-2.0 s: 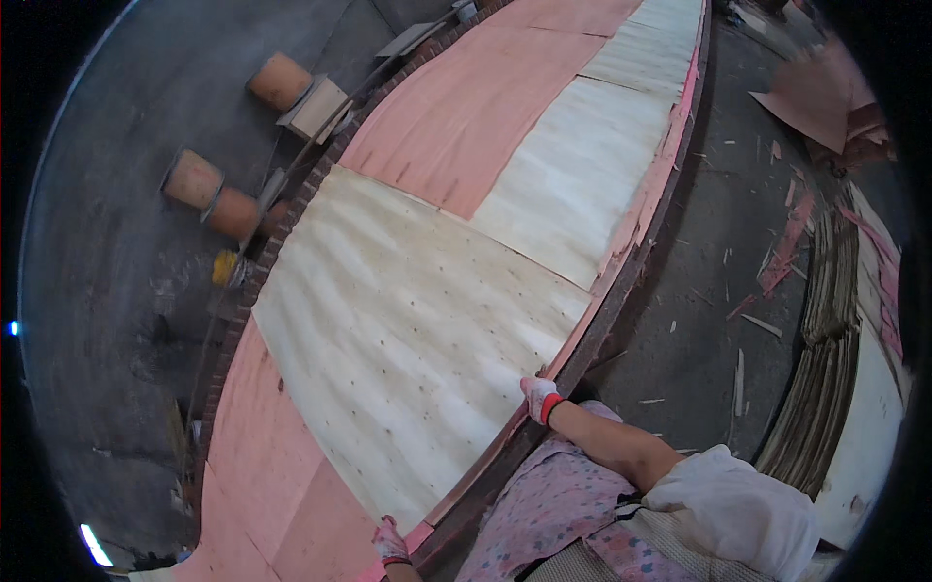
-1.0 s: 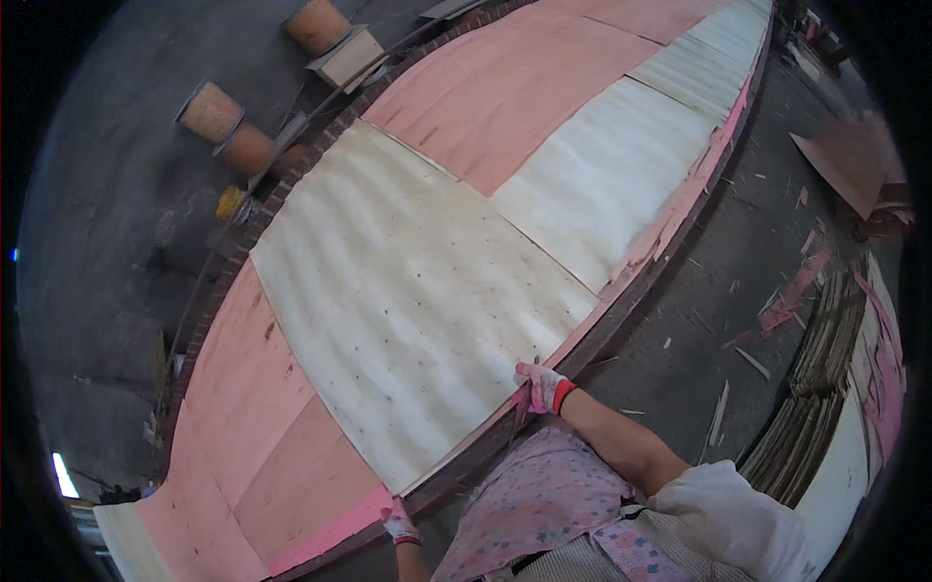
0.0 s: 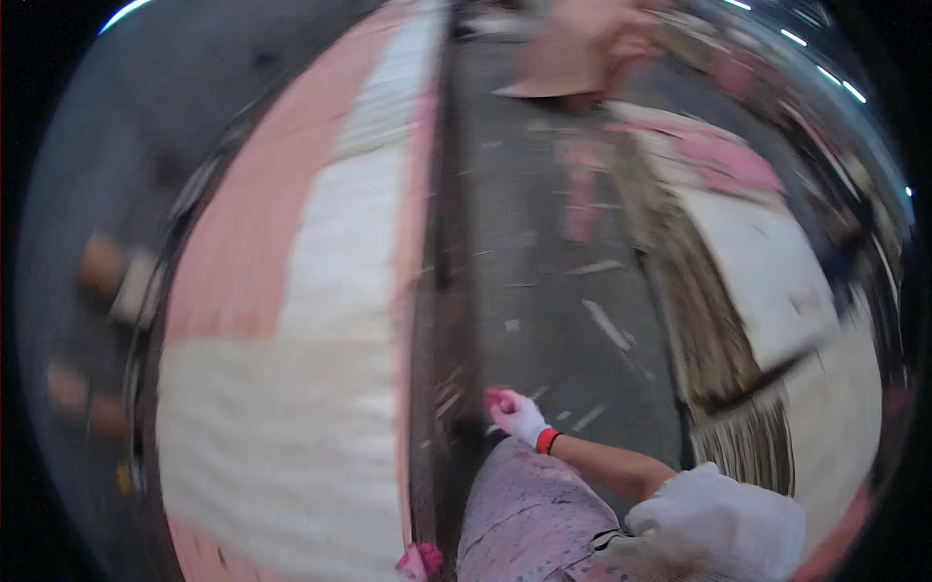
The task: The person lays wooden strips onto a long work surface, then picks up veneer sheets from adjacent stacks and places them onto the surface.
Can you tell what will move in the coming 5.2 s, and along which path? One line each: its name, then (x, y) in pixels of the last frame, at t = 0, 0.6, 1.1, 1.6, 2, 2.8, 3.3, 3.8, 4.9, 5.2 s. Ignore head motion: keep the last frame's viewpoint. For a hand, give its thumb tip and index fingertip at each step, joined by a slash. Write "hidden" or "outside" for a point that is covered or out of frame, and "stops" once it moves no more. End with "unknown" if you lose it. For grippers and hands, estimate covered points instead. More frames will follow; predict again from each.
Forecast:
cracked beige veneer sheet: (830, 422) (830, 422) (827, 436) (822, 433) (818, 439) (832, 434) (851, 381) (808, 367) (760, 321) (791, 311)
small brownish knife: (498, 400) (704, 473) (778, 490) hidden hidden (733, 547) (756, 477) (743, 452) (791, 452) (833, 386)
left hand: (411, 547)/(423, 547) (504, 494)/(509, 492) (637, 446)/(633, 446) (660, 439)/(658, 433) (668, 414)/(665, 414) (806, 381)/(804, 379) (757, 284)/(749, 281) (593, 352)/(592, 354) (564, 290)/(559, 297) (654, 287)/(636, 276)
right hand: (493, 406)/(489, 392) (702, 470)/(713, 467) (777, 467)/(783, 461) (786, 478)/(790, 469) (755, 480)/(763, 474) (741, 563)/(741, 562) (767, 487)/(767, 486) (759, 453)/(758, 452) (810, 427)/(794, 428) (827, 381)/(837, 377)

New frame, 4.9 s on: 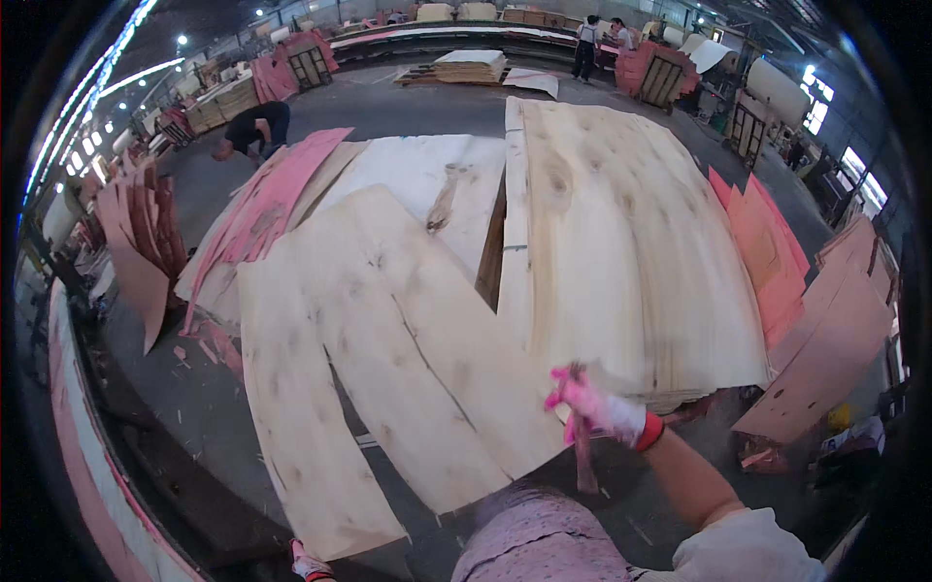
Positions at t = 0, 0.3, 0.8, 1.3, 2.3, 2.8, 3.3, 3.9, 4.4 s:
cracked beige veneer sheet: (386, 364) (397, 305) (368, 270) (368, 280) (370, 291) (373, 296) (379, 306) (367, 280) (363, 253)
small brownish knife: (581, 429) (550, 254) (536, 225) (545, 294) (547, 317) (547, 295) (554, 367) (574, 272) (530, 181)
left hand: (291, 535)/(301, 529) (309, 455)/(295, 461) (345, 326)/(322, 321) (390, 330)/(347, 330) (389, 323)/(364, 333) (390, 328)/(369, 338) (391, 335)/(374, 344) (381, 327)/(339, 328) (365, 344)/(359, 323)
right hand: (568, 386)/(557, 386) (536, 264)/(541, 239) (528, 223)/(536, 214) (529, 262)/(533, 285) (531, 283)/(534, 309) (532, 275)/(539, 304) (533, 351)/(539, 374) (572, 272)/(583, 245) (523, 174)/(523, 176)

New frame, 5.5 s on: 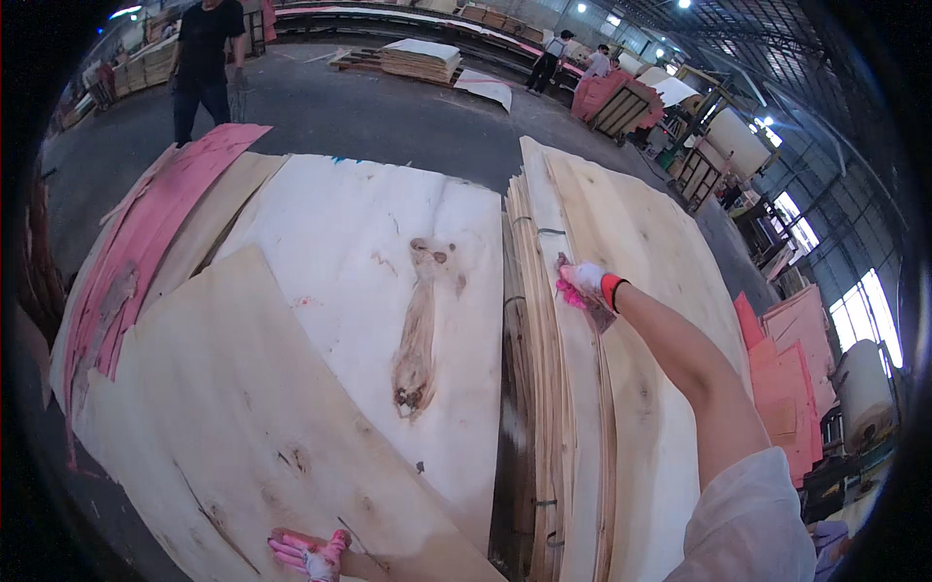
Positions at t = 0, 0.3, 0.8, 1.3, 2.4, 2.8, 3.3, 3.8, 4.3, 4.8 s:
cracked beige veneer sheet: (262, 444) (265, 439) (261, 441) (264, 444) (265, 446) (279, 464) (294, 548) (313, 537) (310, 533) (306, 531)
small brownish knife: (582, 294) (591, 276) (576, 257) (585, 289) (590, 273) (574, 426) outside outside outside outside
left hand: (315, 535)/(313, 537) (328, 533)/(307, 534) (334, 538)/(299, 540) (335, 535)/(286, 533) (318, 537)/(332, 535) (342, 531)/(277, 530) (233, 579)/(227, 560) outside outside outside
right hand: (562, 268)/(560, 284) (577, 242)/(573, 257) (559, 235)/(559, 248) (560, 262)/(559, 281) (563, 256)/(565, 271) (562, 403)/(542, 405) outside outside outside outside

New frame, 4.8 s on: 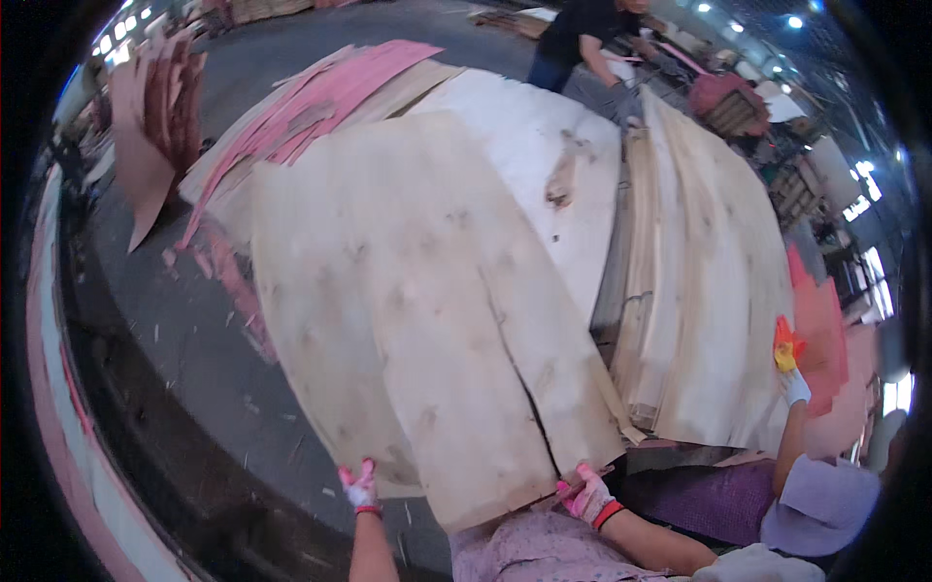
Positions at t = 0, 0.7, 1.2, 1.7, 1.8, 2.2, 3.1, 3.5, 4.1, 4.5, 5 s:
cracked beige veneer sheet: (430, 306) (448, 305) (413, 308) (348, 349) (331, 348) (268, 553) hidden hidden outside outside outside
small brownish knife: (561, 495) hidden hidden hidden hidden hidden outside outside outside outside outside
left hand: (367, 463)/(347, 460) (334, 438)/(339, 434) (335, 447)/(341, 450) (305, 531)/(304, 529) (309, 549)/(307, 546) outside unknown
right hand: (580, 466)/(572, 471) (578, 487)/(574, 487) (598, 493)/(601, 502) (611, 478)/(615, 471) (602, 481)/(606, 474) (545, 447)/(552, 447) outside outside outside outside outside

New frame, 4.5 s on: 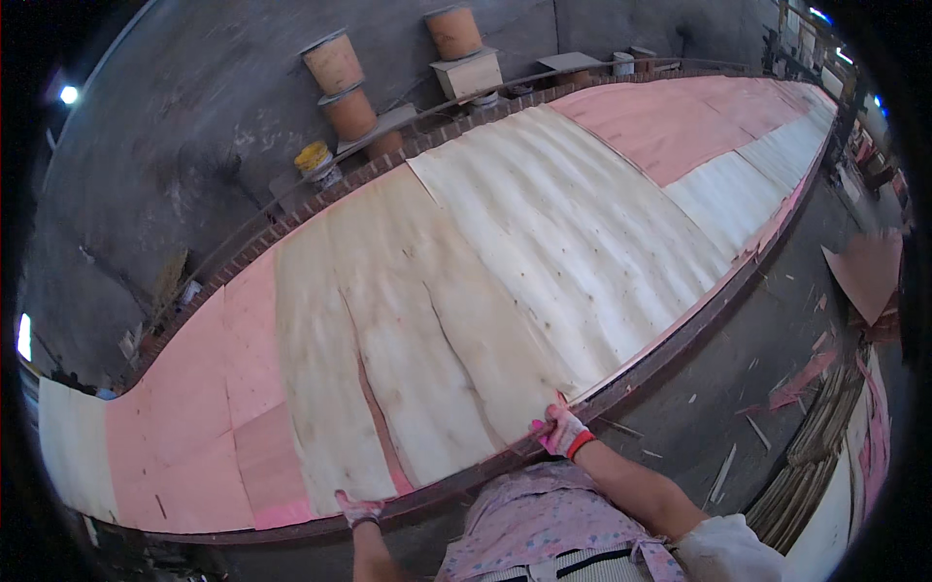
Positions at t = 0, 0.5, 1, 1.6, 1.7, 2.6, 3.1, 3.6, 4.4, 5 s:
cracked beige veneer sheet: (400, 335) (407, 333) (403, 336) (408, 334) (408, 336) (400, 338) (398, 335) (404, 329) (479, 290) hidden
small brownish knife: (545, 428) (542, 431) (590, 404) (556, 410) (556, 411) (552, 418) (555, 415) (554, 402) (633, 486) (676, 498)
left hand: (339, 490)/(356, 479) (329, 481)/(349, 481) (347, 482)/(357, 480) (343, 487)/(355, 487) (342, 486)/(355, 488) (432, 475)/(402, 466) (427, 477)/(388, 467) (423, 479)/(385, 469) (492, 388)/(489, 392) (567, 435)/(565, 440)
right hand: (550, 409)/(551, 409) (557, 406)/(553, 408) (587, 392)/(586, 388) (558, 421)/(557, 401) (558, 422)/(557, 401) (563, 429)/(561, 404) (562, 433)/(561, 408) (554, 422)/(557, 404) (627, 475)/(630, 473) (668, 494)/(663, 494)

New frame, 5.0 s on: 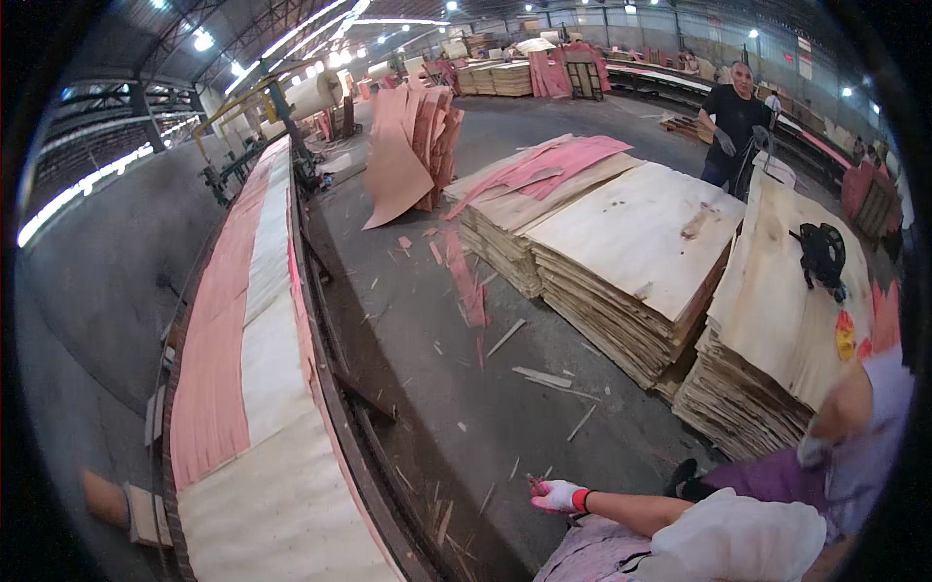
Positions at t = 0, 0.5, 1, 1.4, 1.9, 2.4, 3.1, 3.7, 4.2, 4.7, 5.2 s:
white veneer sheet with a long brown knot: (641, 230) (641, 230) (641, 230) (641, 230) (652, 230) (653, 216) (631, 226) (596, 235) (591, 228) (578, 235) (566, 236)
small brownish knife: (539, 487) (580, 419) (615, 366) (645, 355) (650, 326) (666, 283) (649, 267) (643, 281) (631, 260) (617, 238) (610, 228)
left hand: outside (461, 485)/(472, 489) (458, 416)/(465, 425) (472, 373)/(476, 383) (491, 353)/(493, 364) (531, 290)/(540, 302) (563, 246)/(567, 261) (466, 283)/(468, 297) (496, 350)/(486, 332) (514, 368)/(493, 346) (515, 362)/(496, 346)
right hand: (531, 503)/(535, 500) (573, 420)/(573, 425) (609, 354)/(609, 360) (642, 335)/(648, 341) (675, 314)/(665, 315) (666, 269)/(666, 274) (654, 254)/(641, 260) (631, 264)/(629, 268) (604, 261)/(605, 259) (595, 239)/(598, 237) (592, 229)/(597, 226)

